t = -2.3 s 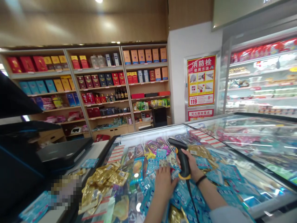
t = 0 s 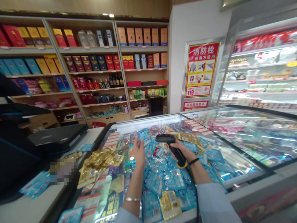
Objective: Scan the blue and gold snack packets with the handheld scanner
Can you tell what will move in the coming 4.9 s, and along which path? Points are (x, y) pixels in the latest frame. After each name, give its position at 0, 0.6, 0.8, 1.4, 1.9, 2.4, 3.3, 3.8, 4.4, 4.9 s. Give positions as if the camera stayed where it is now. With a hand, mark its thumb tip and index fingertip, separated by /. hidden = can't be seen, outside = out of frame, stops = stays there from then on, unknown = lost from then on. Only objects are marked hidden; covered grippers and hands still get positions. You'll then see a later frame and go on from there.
black and yellow handheld barcode scanner: (174, 149) (174, 149) (174, 151) (166, 152) (119, 162) (119, 161) (120, 162) (120, 162) (122, 161) (164, 144)
blue snack packet: (144, 136) (144, 136) (144, 138) (110, 140) (95, 153) (96, 159) (97, 158) (97, 159) (98, 157) (94, 161)
left hand: (142, 139)/(139, 136) (143, 139)/(139, 136) (143, 139)/(139, 136) (106, 141)/(104, 137) (91, 153)/(90, 149) (89, 157)/(87, 154) (89, 157)/(89, 156) (91, 156)/(91, 155) (97, 154)/(97, 153) (140, 143)/(140, 139)
right hand: (170, 144)/(170, 147) (170, 145)/(170, 148) (170, 145)/(170, 148) (165, 147)/(154, 147) (117, 157)/(113, 159) (121, 152)/(113, 157) (122, 151)/(115, 161) (122, 149)/(113, 159) (119, 150)/(117, 158) (163, 140)/(158, 142)

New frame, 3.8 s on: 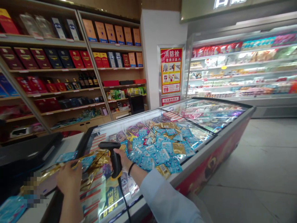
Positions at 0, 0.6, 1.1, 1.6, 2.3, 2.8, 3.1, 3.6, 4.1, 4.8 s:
black and yellow handheld barcode scanner: (115, 157) (116, 155) (152, 131) (161, 132) (159, 134) (159, 136) (159, 137) (160, 136) (161, 134) (159, 130)
blue snack packet: hidden hidden hidden hidden (133, 134) (131, 133) (132, 133) (132, 134) (132, 134) (125, 133)
left hand: (78, 162)/(77, 162) (86, 158)/(86, 158) (131, 137)/(130, 134) (132, 141)/(130, 138) (131, 136)/(128, 135) (129, 134)/(124, 132) (129, 134)/(123, 131) (129, 135)/(123, 131) (129, 135)/(124, 132) (120, 134)/(114, 130)
right hand: (114, 145)/(107, 156) (113, 146)/(112, 154) (151, 128)/(147, 131) (157, 128)/(159, 132) (156, 131)/(156, 134) (155, 133)/(157, 136) (155, 135)/(156, 137) (156, 133)/(155, 136) (157, 132)/(155, 134) (155, 126)/(155, 132)

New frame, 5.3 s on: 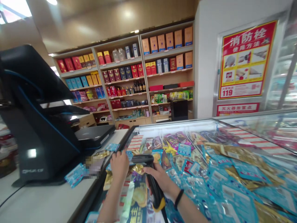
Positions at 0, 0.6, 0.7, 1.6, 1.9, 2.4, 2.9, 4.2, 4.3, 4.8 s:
black and yellow handheld barcode scanner: (151, 177) (152, 178) (155, 172) (221, 160) (218, 160) (218, 159) (221, 159) (221, 172) (222, 170) (227, 168)
blue snack packet: hidden hidden hidden hidden hidden hidden (182, 162) (164, 143) stops
left hand: (125, 155)/(125, 152) (121, 158)/(123, 154) (123, 155)/(124, 151) (184, 169)/(184, 157) (184, 167)/(184, 158) (194, 172)/(189, 160) (182, 161)/(185, 156) (162, 150)/(169, 144) (163, 149)/(169, 144) (163, 147)/(167, 142)
right hand: (143, 167)/(144, 171) (145, 168)/(146, 172) (147, 165)/(149, 167) (212, 150)/(213, 156) (210, 150)/(211, 158) (211, 151)/(210, 156) (214, 150)/(214, 158) (214, 168)/(211, 170) (215, 167)/(211, 169) (222, 165)/(212, 163)

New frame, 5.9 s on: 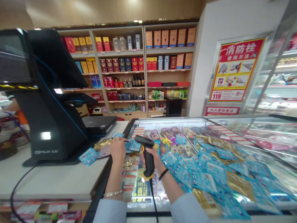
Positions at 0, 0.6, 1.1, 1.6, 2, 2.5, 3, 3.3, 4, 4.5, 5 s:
black and yellow handheld barcode scanner: (148, 154) (147, 156) (178, 139) (201, 138) (205, 139) (206, 146) (209, 146) (211, 146) (206, 148) stops
blue snack packet: hidden hidden hidden (166, 149) (166, 131) (165, 132) (171, 133) (170, 132) (168, 132) (168, 130) (168, 130)
left hand: (123, 142)/(126, 140) (121, 144)/(123, 140) (152, 139)/(151, 136) (165, 165)/(164, 154) (175, 140)/(172, 138) (165, 135)/(161, 135) (172, 137)/(170, 132) (171, 136)/(168, 131) stops
right hand: (146, 148)/(143, 154) (145, 149)/(142, 154) (177, 133)/(172, 138) (200, 132)/(194, 137) (203, 133)/(199, 140) (202, 141)/(198, 144) (206, 143)/(203, 147) (208, 142)/(203, 145) (203, 143)/(200, 147) (204, 143)/(204, 149) (205, 144)/(200, 147)

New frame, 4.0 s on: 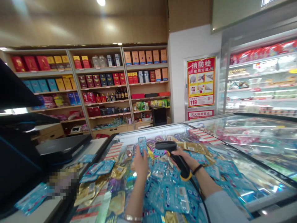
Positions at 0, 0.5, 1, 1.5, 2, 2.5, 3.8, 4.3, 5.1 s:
black and yellow handheld barcode scanner: (176, 157) (177, 156) (177, 158) (176, 156) (176, 157) (176, 155) (118, 171) (117, 171) (168, 150)
blue snack packet: (142, 146) (141, 143) (142, 143) (143, 144) (144, 144) (146, 144) (95, 170) (96, 168) (92, 171)
left hand: (143, 150)/(142, 146) (142, 148)/(141, 144) (143, 148)/(141, 144) (143, 148)/(142, 144) (145, 149)/(143, 145) (146, 149)/(144, 143) (89, 171)/(88, 167) (91, 169)/(89, 169) (145, 159)/(148, 153)
right hand: (172, 152)/(171, 157) (173, 151)/(174, 159) (173, 153)/(171, 157) (172, 152)/(173, 158) (172, 153)/(169, 156) (173, 152)/(170, 155) (114, 166)/(114, 174) (113, 167)/(114, 171) (164, 146)/(163, 150)

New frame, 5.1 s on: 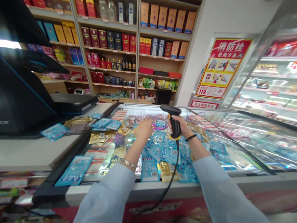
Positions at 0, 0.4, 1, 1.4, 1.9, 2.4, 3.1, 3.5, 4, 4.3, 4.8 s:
black and yellow handheld barcode scanner: (174, 120) (183, 124) (183, 126) (183, 126) (180, 131) (180, 132) (180, 133) (180, 133) (181, 126) (159, 115) (131, 124)
blue snack packet: hidden (160, 136) (160, 135) (151, 115) (148, 112) (149, 112) (148, 112) (148, 112) (141, 107) (110, 104) (89, 117)
left hand: (149, 125)/(152, 121) (158, 137)/(156, 130) (160, 139)/(162, 133) (152, 123)/(154, 114) (149, 121)/(151, 111) (149, 122)/(151, 111) (149, 121)/(151, 111) (149, 121)/(150, 110) (145, 114)/(143, 105) (106, 102)/(114, 103) (98, 115)/(101, 117)
right hand: (172, 116)/(169, 119) (182, 121)/(181, 127) (180, 121)/(178, 126) (182, 122)/(181, 129) (178, 127)/(176, 132) (178, 127)/(173, 130) (177, 128)/(173, 131) (177, 128)/(173, 131) (179, 121)/(170, 121) (157, 110)/(151, 114) (129, 120)/(126, 124)

